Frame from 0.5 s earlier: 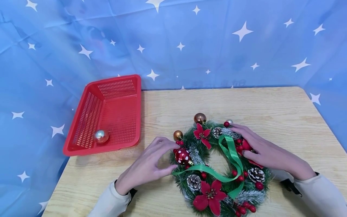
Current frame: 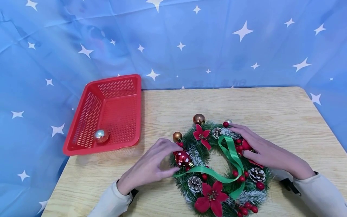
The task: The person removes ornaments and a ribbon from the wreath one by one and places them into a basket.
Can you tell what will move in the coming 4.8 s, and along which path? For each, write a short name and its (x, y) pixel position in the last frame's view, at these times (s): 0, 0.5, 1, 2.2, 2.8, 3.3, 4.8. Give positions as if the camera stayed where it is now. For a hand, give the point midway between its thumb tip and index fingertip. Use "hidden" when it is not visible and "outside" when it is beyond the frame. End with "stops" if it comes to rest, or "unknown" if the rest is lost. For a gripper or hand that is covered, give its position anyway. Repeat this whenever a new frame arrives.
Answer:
red polka-dot bauble: (182, 159) (183, 160) (184, 163) (183, 165) (181, 163) (178, 161) (151, 138)
left hand: (185, 159) (186, 161) (188, 163) (188, 167) (186, 165) (183, 164) (155, 139)
right hand: (239, 139) (239, 138) (239, 138) (238, 139) (238, 139) (241, 138) (253, 149)

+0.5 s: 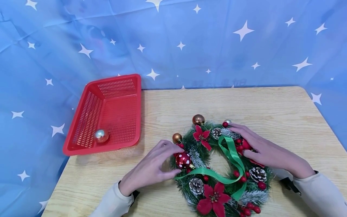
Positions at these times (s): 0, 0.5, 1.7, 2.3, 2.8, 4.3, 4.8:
red polka-dot bauble: (183, 160) (184, 163) (183, 167) (182, 165) (177, 163) (153, 139) (135, 132)
left hand: (186, 161) (188, 163) (188, 168) (186, 166) (183, 164) (155, 140) (139, 134)
right hand: (239, 139) (239, 138) (238, 139) (238, 139) (241, 138) (254, 149) (252, 149)

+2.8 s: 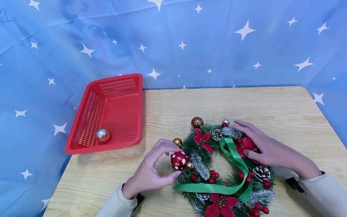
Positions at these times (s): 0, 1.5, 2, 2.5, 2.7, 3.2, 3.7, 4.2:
red polka-dot bauble: (179, 160) (153, 137) (137, 131) (128, 128) (126, 128) (127, 124) (125, 121) (120, 121)
left hand: (184, 163) (157, 139) (140, 133) (132, 131) (130, 129) (131, 127) (130, 124) (125, 123)
right hand: (243, 138) (255, 148) stops

